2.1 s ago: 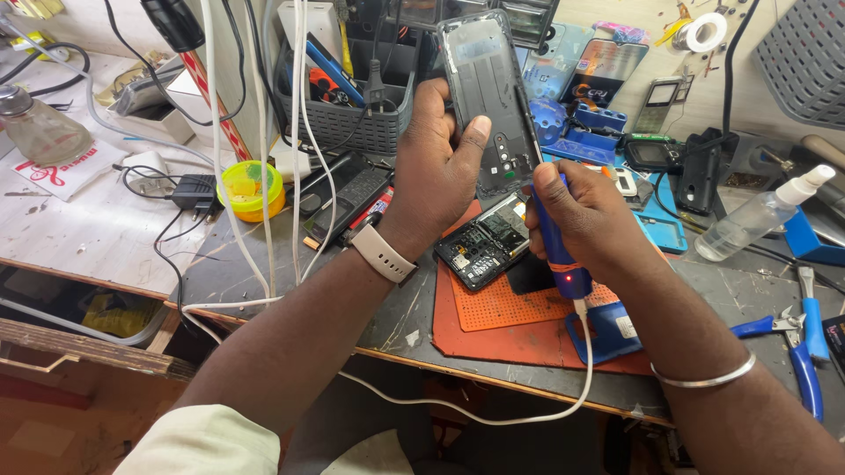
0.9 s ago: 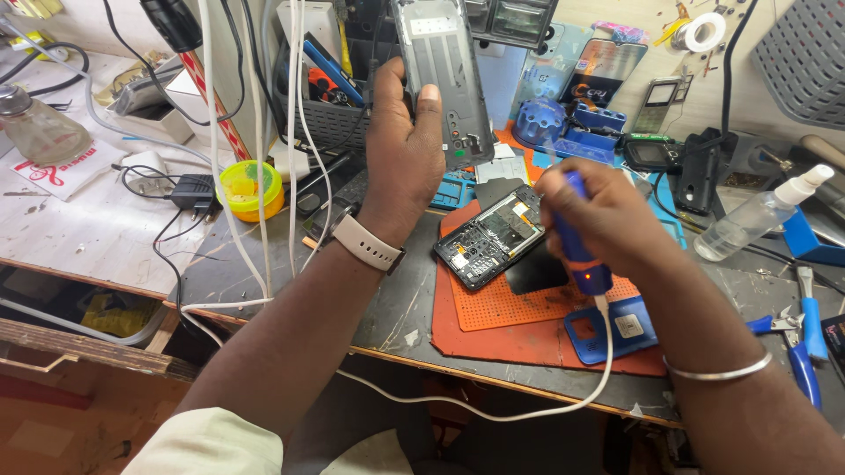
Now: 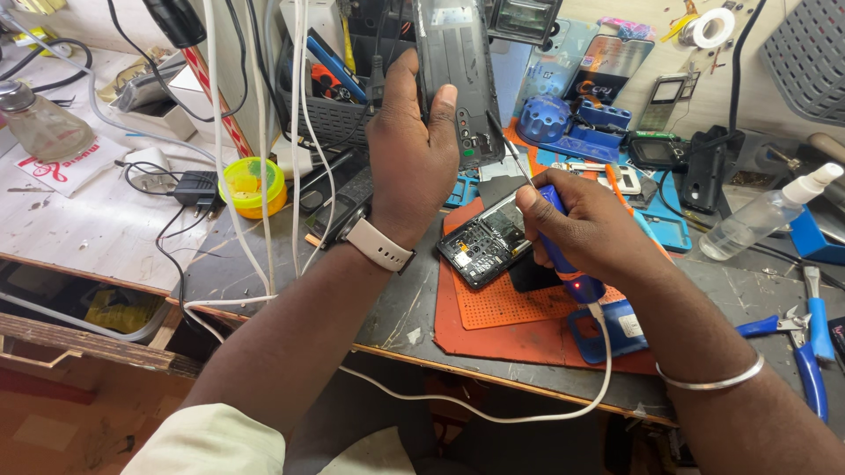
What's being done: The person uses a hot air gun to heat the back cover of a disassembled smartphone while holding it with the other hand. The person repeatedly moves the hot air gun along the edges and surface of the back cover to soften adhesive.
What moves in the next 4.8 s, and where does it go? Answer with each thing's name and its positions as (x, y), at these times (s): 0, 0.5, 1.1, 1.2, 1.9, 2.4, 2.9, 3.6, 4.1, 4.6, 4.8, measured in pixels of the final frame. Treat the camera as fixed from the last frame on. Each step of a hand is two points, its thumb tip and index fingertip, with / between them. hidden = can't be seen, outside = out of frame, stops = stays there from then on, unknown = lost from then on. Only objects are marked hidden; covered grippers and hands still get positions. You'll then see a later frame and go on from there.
grey phone back cover: (458, 74) (462, 75) (464, 79) (465, 80) (477, 89) (480, 92) (481, 91) (470, 88) (481, 97) (490, 105) (489, 104)
blue corded tool with metal tip: (564, 244) (577, 225) (570, 243) stops
left hand: (450, 87)/(422, 51) (450, 88)/(425, 48) (460, 96)/(434, 59) (463, 94)/(436, 58) (474, 102)/(448, 64) (477, 108)/(454, 71) (477, 106)/(456, 71) (466, 103)/(444, 71) (477, 111)/(458, 80) (482, 118)/(468, 89) (483, 113)/(470, 84)
right hand: (520, 194)/(526, 214) (568, 151)/(556, 180) (523, 195)/(533, 219) (523, 194)/(535, 217) (526, 185)/(531, 206) (526, 185)/(533, 208) (526, 182)/(531, 204) (525, 191)/(539, 218) (527, 183)/(533, 204) stops

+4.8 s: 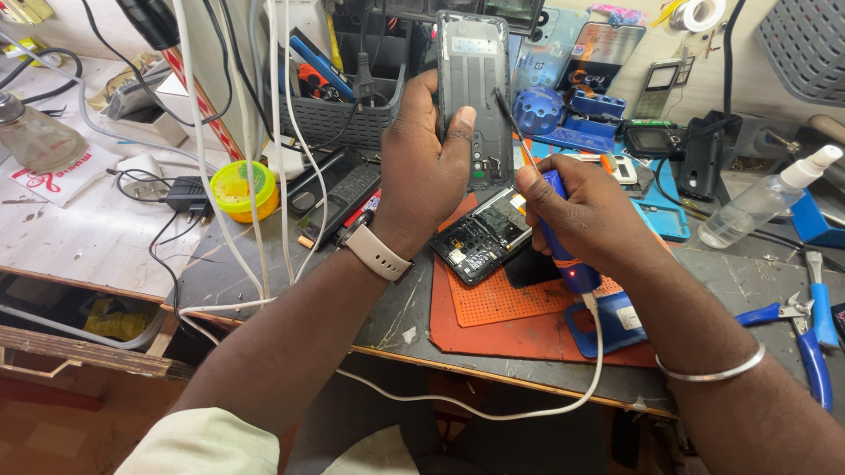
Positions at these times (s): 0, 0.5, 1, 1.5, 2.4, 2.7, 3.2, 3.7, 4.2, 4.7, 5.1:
grey phone back cover: (475, 99) (465, 90) (466, 93) (484, 109) (493, 108) (524, 187) (521, 148) (421, 78) (432, 82) (430, 84) (435, 88)
blue corded tool with metal tip: (561, 234) (590, 211) (563, 237) (558, 230) (602, 203) (604, 193) (588, 193) (554, 230) (554, 233) (570, 219) (565, 227)
left hand: (469, 109)/(455, 79) (459, 103)/(438, 73) (458, 107)/(438, 77) (477, 117)/(459, 86) (480, 118)/(466, 85) (516, 176)/(535, 158) (561, 205)/(531, 85) (425, 76)/(449, 93) (441, 84)/(461, 104) (434, 83)/(452, 96) (446, 86)/(466, 108)
right hand: (521, 174)/(526, 194) (570, 136)/(564, 168) (516, 182)/(527, 207) (521, 167)/(520, 188) (590, 126)/(579, 152) (581, 154)/(590, 133) (576, 146)/(578, 133) (518, 173)/(529, 198) (512, 179)/(523, 195) (543, 157)/(549, 187) (519, 179)/(532, 187)

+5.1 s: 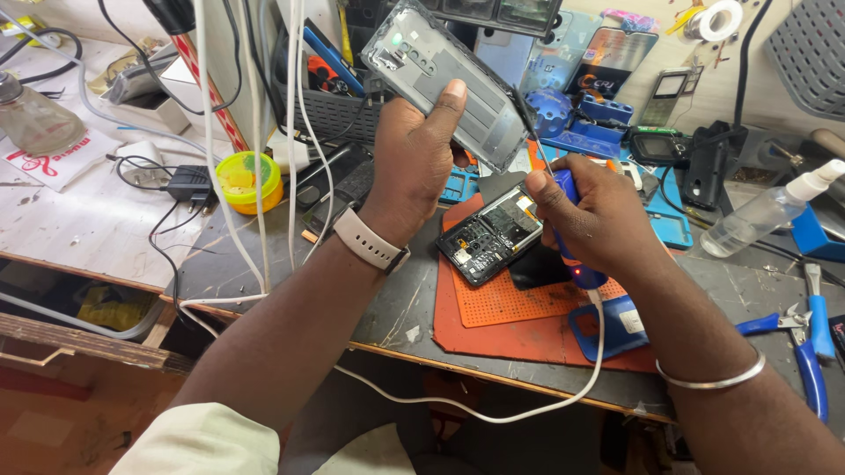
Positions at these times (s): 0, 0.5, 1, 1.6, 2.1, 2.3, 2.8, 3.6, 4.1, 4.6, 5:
grey phone back cover: (446, 86) (451, 88) (447, 88) (433, 88) (433, 88) (436, 91) (445, 96) (455, 102) (460, 105) (460, 108) (453, 104)
blue corded tool with metal tip: (572, 230) (572, 230) (571, 226) (571, 236) (570, 237) (570, 236) (565, 235) (567, 234) (569, 238) (610, 208) (577, 240)
left hand: (457, 83)/(476, 107) (464, 87)/(478, 107) (458, 82)/(472, 94) (463, 96)/(463, 83) (464, 101)/(465, 96) (466, 103)/(464, 91) (472, 109)/(475, 101) (481, 120)/(484, 112) (483, 126)/(487, 111) (480, 128)/(490, 108) (477, 121)/(480, 113)
right hand: (527, 180)/(539, 188) (524, 184)/(539, 184) (536, 172)/(543, 188) (521, 192)/(535, 193) (514, 197)/(536, 205) (514, 194)/(533, 197) (516, 192)/(533, 189) (515, 190)/(530, 193) (516, 194)/(531, 204) (581, 139)/(580, 170) (521, 197)/(540, 215)

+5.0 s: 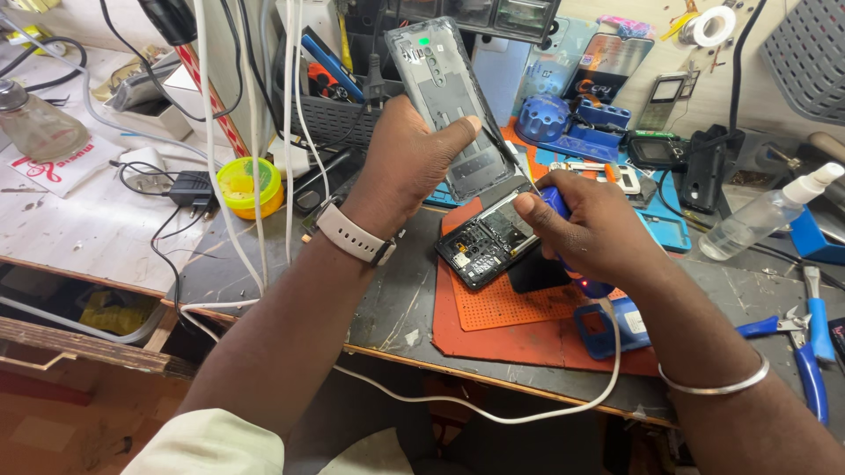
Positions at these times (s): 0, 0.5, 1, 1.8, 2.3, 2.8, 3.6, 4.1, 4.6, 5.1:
grey phone back cover: (450, 108) (454, 111) (452, 105) (462, 111) (467, 115) stops
left hand: (474, 125)/(477, 118) (478, 127)/(486, 107) (481, 122)/(478, 122) (487, 129)/(488, 122) (492, 134)/(492, 126) (493, 141)/(493, 129) (495, 144)/(497, 135) (495, 143)/(497, 131) (494, 142)/(497, 130) (492, 137)/(496, 121)
right hand: (519, 200)/(537, 218) (533, 176)/(544, 199) (513, 201)/(533, 220) (516, 194)/(532, 210) (518, 190)/(532, 211) (521, 189)/(530, 212) (526, 190)/(539, 213) (524, 188)/(536, 207) (525, 188)/(538, 205) (547, 167)/(547, 199)

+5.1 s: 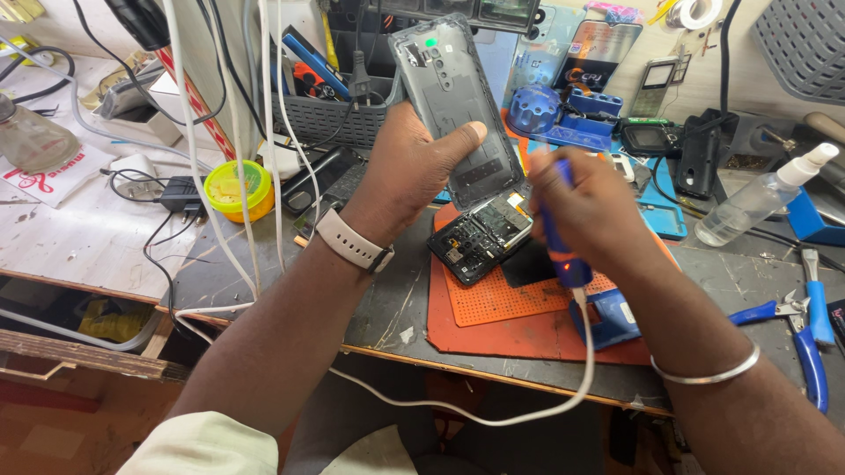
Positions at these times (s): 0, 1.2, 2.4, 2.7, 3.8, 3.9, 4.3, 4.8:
grey phone back cover: (456, 111) (424, 94) (430, 96) (433, 97) (434, 97) (433, 97) (430, 95) (423, 94)
blue corded tool with metal tip: (561, 224) (569, 240) (565, 238) (565, 238) (560, 237) stops
left hand: (479, 131)/(483, 114) (452, 108)/(450, 102) (456, 113)/(455, 110) (458, 114)/(459, 110) (459, 114)/(459, 116) (459, 112)/(459, 113) (457, 110)/(459, 111) (453, 106)/(453, 111)
right hand: (536, 159)/(538, 192) (514, 192)/(530, 217) stops

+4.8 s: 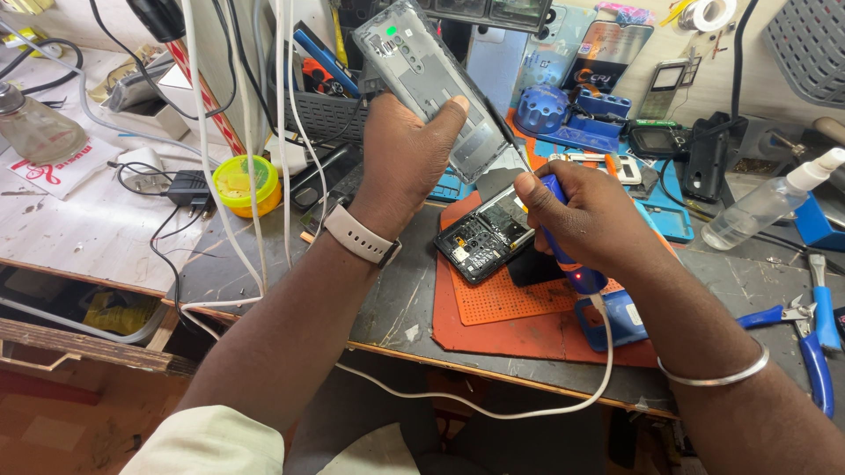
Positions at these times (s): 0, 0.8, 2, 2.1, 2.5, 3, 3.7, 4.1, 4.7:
grey phone back cover: (432, 91) (416, 86) (437, 91) (438, 91) (443, 94) (441, 98) (449, 102) (448, 102) (455, 106)
blue corded tool with metal tip: (565, 236) (579, 226) (570, 238) (571, 237) (570, 237) (592, 231) (601, 218) (591, 236) (594, 228)
left hand: (462, 104)/(462, 109) (445, 92)/(449, 91) (463, 109)/(461, 101) (464, 110)/(461, 104) (470, 111)/(467, 105) (467, 116)/(468, 111) (470, 127)/(471, 118) (471, 125)/(468, 114) (477, 131)/(478, 117)
right hand: (518, 181)/(530, 207) (546, 161)/(552, 191) (519, 187)/(535, 212) (520, 187)/(535, 210) (521, 185)/(533, 210) (542, 195)/(555, 210) (557, 164)/(570, 189) (531, 201)/(543, 211) (536, 185)/(559, 204)

